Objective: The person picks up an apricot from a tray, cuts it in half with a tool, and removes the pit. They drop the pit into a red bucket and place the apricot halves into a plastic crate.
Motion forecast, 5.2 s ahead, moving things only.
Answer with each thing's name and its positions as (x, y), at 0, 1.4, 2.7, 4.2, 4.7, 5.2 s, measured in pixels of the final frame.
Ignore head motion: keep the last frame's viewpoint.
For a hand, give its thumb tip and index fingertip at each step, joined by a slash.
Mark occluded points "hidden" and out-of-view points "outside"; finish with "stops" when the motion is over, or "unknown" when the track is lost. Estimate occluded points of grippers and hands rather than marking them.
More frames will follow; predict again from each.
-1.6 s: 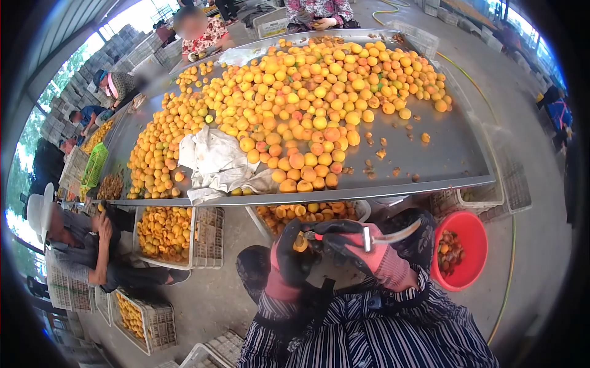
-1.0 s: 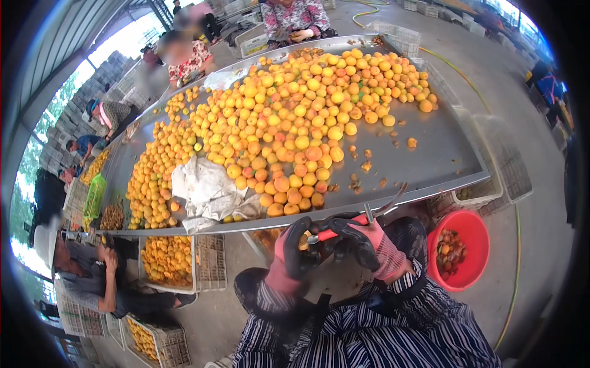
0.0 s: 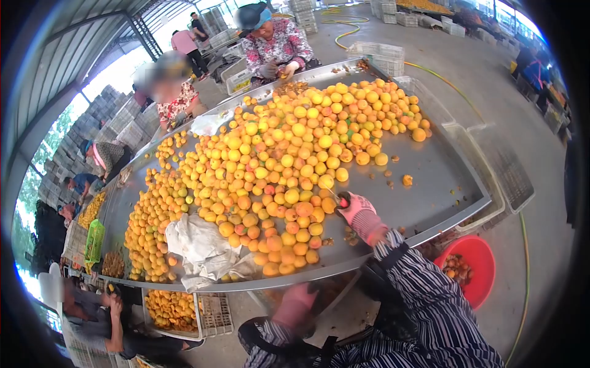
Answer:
red-handled curved pitting knife: (340, 201) (334, 248) (309, 334) (304, 342) (298, 329) (297, 326)
yellow-orange apricot: hidden (295, 331) (267, 329) (264, 329) (275, 322) (272, 322)
left hand: (322, 296)/(320, 283) (286, 330)/(294, 316) (253, 335)/(266, 307) (242, 329)/(264, 309) (257, 325)/(279, 306) (265, 324)/(273, 305)
right hand: (337, 209)/(344, 196) (342, 250)/(346, 247) (328, 345)/(314, 332) (320, 352)/(312, 340) (312, 342)/(309, 326) (315, 339)/(308, 325)

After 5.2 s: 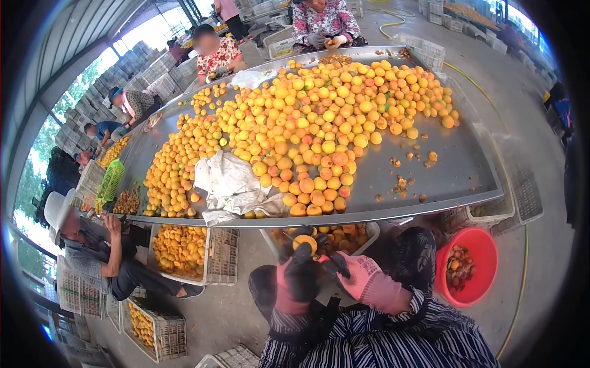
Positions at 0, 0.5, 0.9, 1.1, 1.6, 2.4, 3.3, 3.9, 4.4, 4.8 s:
red-handled curved pitting knife: (324, 259) (327, 262) (325, 215) (326, 210) (336, 211) (341, 224) (322, 244) (308, 262) (317, 262) (330, 281)
yellow-orange apricot: (304, 245) (295, 241) (323, 250) (327, 250) (335, 250) hidden hidden hidden (324, 282) (290, 274)
left hand: (299, 243)/(307, 229) (281, 237)/(306, 226) (323, 244)/(319, 228) (324, 237)/(317, 230) (320, 245)/(324, 236) (335, 254)/(325, 242) (328, 271)/(322, 256) (333, 294)/(329, 278) (319, 286)/(316, 269) (282, 265)/(294, 260)
right hand: (338, 274)/(334, 259) (344, 276)/(339, 250) (329, 239)/(340, 213) (331, 232)/(336, 212) (339, 231)/(341, 217) (346, 240)/(337, 226) (326, 256)/(321, 249) (316, 287)/(310, 276) (322, 291)/(316, 276) (327, 274)/(319, 274)

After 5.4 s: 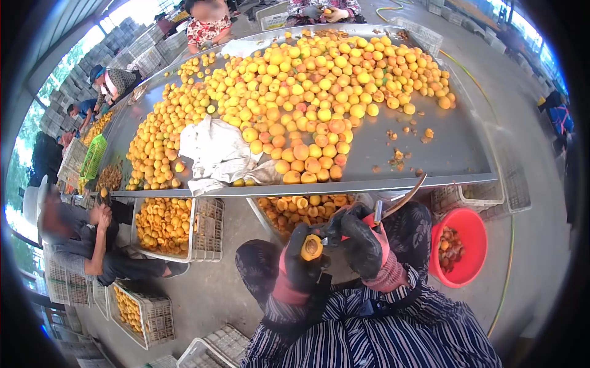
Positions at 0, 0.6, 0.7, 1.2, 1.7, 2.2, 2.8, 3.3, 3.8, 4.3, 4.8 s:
red-handled curved pitting knife: (372, 219) (374, 235) (376, 231) (387, 215) (387, 192) (410, 147) (371, 171) (380, 168) (388, 163) (361, 125) (348, 137)
yellow-orange apricot: (312, 247) (311, 248) (313, 248) (321, 244) (355, 176) (363, 142) hidden hidden (352, 155) hidden hidden
reddish-orange apricot: (336, 126) (336, 126) (336, 126) (336, 126) (336, 126) (336, 126) (336, 126) (336, 126) (336, 126) (336, 126) (331, 144)
left hand: (318, 250)/(310, 226) (315, 238)/(315, 225) (326, 246)/(322, 224) (334, 243)/(330, 220) (368, 169)/(365, 158) (372, 137)/(371, 133) (346, 137)/(347, 143) (345, 141)/(351, 147) (344, 139)/(354, 143) (336, 209)/(328, 205) (317, 179)/(315, 169)
right hand: (353, 226)/(344, 213) (348, 247)/(340, 233) (355, 241)/(343, 232) (367, 229)/(352, 226) (368, 193)/(366, 165) (394, 153)/(397, 129) (365, 182)/(365, 157) (369, 164)/(373, 149) (378, 165)/(379, 153) (357, 131)/(360, 118) (340, 157)/(341, 131)

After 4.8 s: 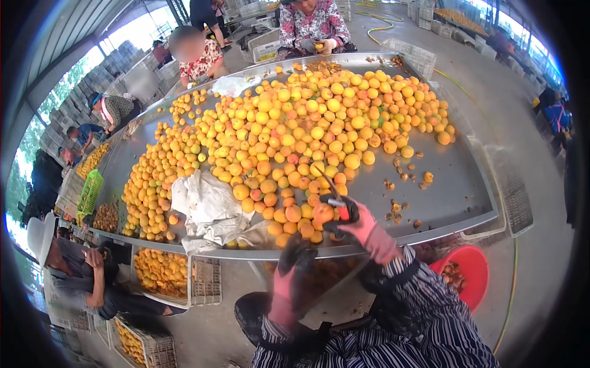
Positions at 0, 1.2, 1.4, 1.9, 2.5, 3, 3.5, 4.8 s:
red-handled curved pitting knife: (340, 206) (338, 317) (337, 309) (357, 289) (333, 320) (331, 320) (331, 309) (344, 296)
reddish-orange apricot: (323, 213) (315, 319) (314, 315) (297, 307) (301, 313) (296, 305) (306, 297) (285, 289)
left hand: (307, 258)/(306, 244) (306, 324)/(316, 299) (316, 324)/(316, 298) (293, 318)/(295, 285) (295, 325)/(300, 290) (293, 313)/(306, 284) (291, 299)/(306, 275) (269, 285)/(302, 276)
right hand: (332, 229)/(334, 199) (345, 332)/(336, 312) (345, 327)/(336, 306) (374, 302)/(364, 286) (345, 335)/(334, 319) (348, 334)/(337, 317) (344, 324)/(337, 305) (350, 311)/(350, 290)

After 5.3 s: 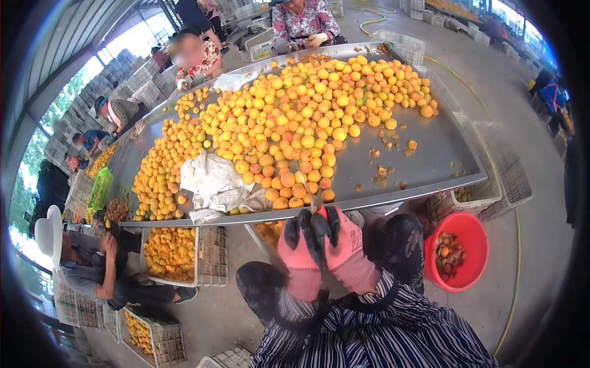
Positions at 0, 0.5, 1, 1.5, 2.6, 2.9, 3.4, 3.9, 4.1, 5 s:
red-handled curved pitting knife: (321, 211) (324, 213) (309, 228) (314, 218) (352, 231) (354, 251) (321, 288) (322, 275) (324, 267) (318, 276)
reddish-orange apricot: hidden hidden hidden (294, 246) (305, 250) (286, 245) (284, 248) (283, 252) stops
left hand: (310, 218)/(312, 216) (337, 252)/(331, 239) (321, 265)/(318, 248) (277, 240)/(286, 229) (287, 247)/(310, 234) (273, 242)/(288, 226) (298, 247)/(282, 230) (296, 253)/(287, 235) (296, 259)/(293, 240) (272, 236)/(288, 236)
right hand: (319, 233)/(326, 206) (336, 234)/(324, 221) (316, 253)/(305, 243) (306, 237)/(314, 213) (341, 239)/(331, 215) (328, 264)/(320, 245) (308, 295)/(295, 257) (304, 278)/(295, 255) (303, 275)/(298, 255) (305, 283)/(295, 259)

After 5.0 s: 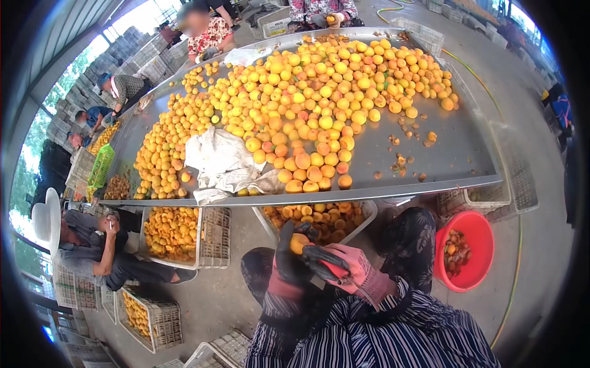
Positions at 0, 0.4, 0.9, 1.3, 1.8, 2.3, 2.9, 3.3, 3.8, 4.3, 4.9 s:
red-handled curved pitting knife: (337, 270) (339, 277) (348, 253) (350, 244) (340, 239) (340, 253) (333, 247) (335, 217) (341, 248) (366, 241) (358, 243)
left hand: (287, 224)/(304, 225) (294, 229)/(305, 226) (305, 234)/(316, 231) (306, 238)/(316, 229) (300, 231)/(307, 218) (286, 227)/(298, 220) (305, 246)/(293, 225) (292, 226)/(308, 213) (284, 220)/(299, 215) (288, 231)/(307, 218) (308, 243)/(307, 228)
right hand: (323, 278)/(314, 251) (325, 282)/(316, 251) (327, 264)/(321, 244) (329, 255)/(328, 235) (318, 250)/(313, 231) (321, 262)/(314, 239) (315, 254)/(316, 238) (318, 227)/(316, 217) (323, 258)/(323, 240) (346, 239)/(332, 231) (338, 245)/(330, 237)

